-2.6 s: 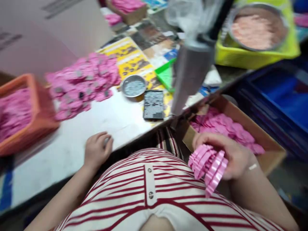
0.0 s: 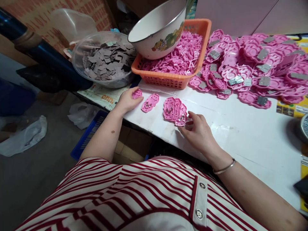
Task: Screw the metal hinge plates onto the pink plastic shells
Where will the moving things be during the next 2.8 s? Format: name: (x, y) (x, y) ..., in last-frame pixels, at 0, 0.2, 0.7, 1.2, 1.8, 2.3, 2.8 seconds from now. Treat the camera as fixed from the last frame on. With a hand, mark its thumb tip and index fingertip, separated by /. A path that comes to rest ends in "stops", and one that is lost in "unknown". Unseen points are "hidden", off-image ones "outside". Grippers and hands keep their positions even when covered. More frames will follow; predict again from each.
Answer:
pink plastic shell: (137, 94) (139, 99) (135, 100) stops
pink plastic shell: (150, 103) (151, 103) (148, 96) stops
pink plastic shell: hidden hidden hidden (179, 112) (185, 110) (185, 115) (179, 113)
left hand: (142, 97)/(138, 87) (149, 101)/(147, 91) (165, 110)/(164, 101) (163, 113)/(164, 105) (160, 110)/(158, 97) (166, 121)/(165, 106) (168, 120)/(167, 109)
right hand: (179, 126)/(184, 113) (179, 125)/(186, 109) (166, 123)/(169, 109) (171, 124)/(174, 113) (167, 119)/(165, 115) (185, 126)/(191, 116) (180, 128)/(182, 121)

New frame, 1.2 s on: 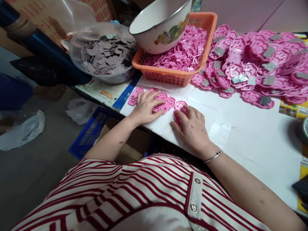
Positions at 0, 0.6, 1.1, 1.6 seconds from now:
pink plastic shell: (180, 110) (187, 108) (187, 113) (181, 111)
left hand: (164, 111)/(165, 103) (161, 107)/(160, 93) (167, 119)/(166, 104) (170, 118)/(168, 106)
right hand: (172, 122)/(176, 111) (168, 117)/(167, 113) (186, 124)/(193, 114) (182, 126)/(183, 119)

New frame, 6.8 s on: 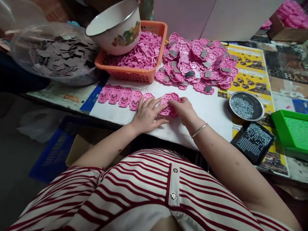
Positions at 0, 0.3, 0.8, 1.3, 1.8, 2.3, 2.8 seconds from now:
stack of pink plastic shells: (170, 105) (169, 105) (179, 109) (176, 110) (184, 112) (189, 114) (190, 115)
left hand: (168, 121)/(167, 106) (164, 113)/(165, 103) (166, 114)/(165, 104) (174, 119)/(175, 102) (171, 119)/(175, 97) (185, 124)/(192, 105) (188, 125)/(193, 104)
right hand: (168, 99)/(172, 98) (170, 97)/(174, 99) (178, 105)/(183, 102) (185, 112)/(188, 103) (191, 113)/(195, 104) (195, 115)/(196, 105) (197, 117)/(198, 106)

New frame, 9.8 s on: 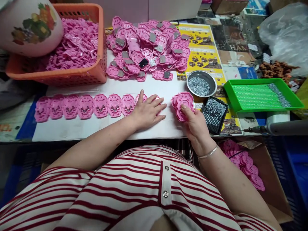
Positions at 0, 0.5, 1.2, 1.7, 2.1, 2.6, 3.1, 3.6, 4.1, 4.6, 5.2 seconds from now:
stack of pink plastic shells: (183, 106) (183, 102) (177, 105) (178, 108) (177, 110) (184, 109) (186, 110) (184, 110) (184, 107) (183, 108) (186, 111)
left hand: (165, 115)/(166, 105) (159, 112)/(161, 100) (180, 120)/(180, 92) (171, 123)/(170, 96) (164, 124)/(163, 99) (176, 123)/(174, 98) (169, 123)/(166, 97) (161, 122)/(163, 99) (157, 122)/(158, 100) (159, 125)/(160, 95) (173, 127)/(177, 101)
right hand: (181, 102)/(180, 103) (184, 99)/(184, 102) (179, 98)/(177, 103) (184, 105)/(186, 104) (185, 109)/(190, 102) (187, 116)/(196, 103) (188, 121)/(198, 107) (187, 121)/(193, 108) (167, 115)/(170, 102) (173, 121)/(175, 105) (177, 124)/(187, 109)

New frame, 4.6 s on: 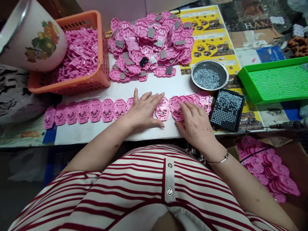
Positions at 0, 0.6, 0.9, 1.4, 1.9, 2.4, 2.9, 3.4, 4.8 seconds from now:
stack of pink plastic shells: (187, 106) (190, 109) (196, 107) (202, 105) (203, 104) (204, 101) (204, 101) (196, 100) (210, 106)
pink plastic shell: hidden hidden hidden hidden (178, 83) (156, 86) (150, 84) stops
pink plastic shell: hidden hidden hidden hidden hidden (174, 108) (170, 88) (166, 88) (166, 88)
left hand: (165, 124)/(164, 93) (179, 126)/(182, 98) (184, 121)/(190, 94) (192, 120)/(195, 90) (187, 98)/(176, 61) (163, 92)/(156, 68) (155, 94)/(154, 66) (157, 94)/(158, 73) (196, 121)/(200, 107)
right hand: (179, 120)/(181, 103) (184, 122)/(194, 105) (187, 120)/(193, 107) (196, 117)/(199, 106) (192, 119)/(199, 105) (173, 119)/(179, 113) (168, 98)/(171, 98) (188, 115)/(198, 101) (203, 118)/(208, 107)

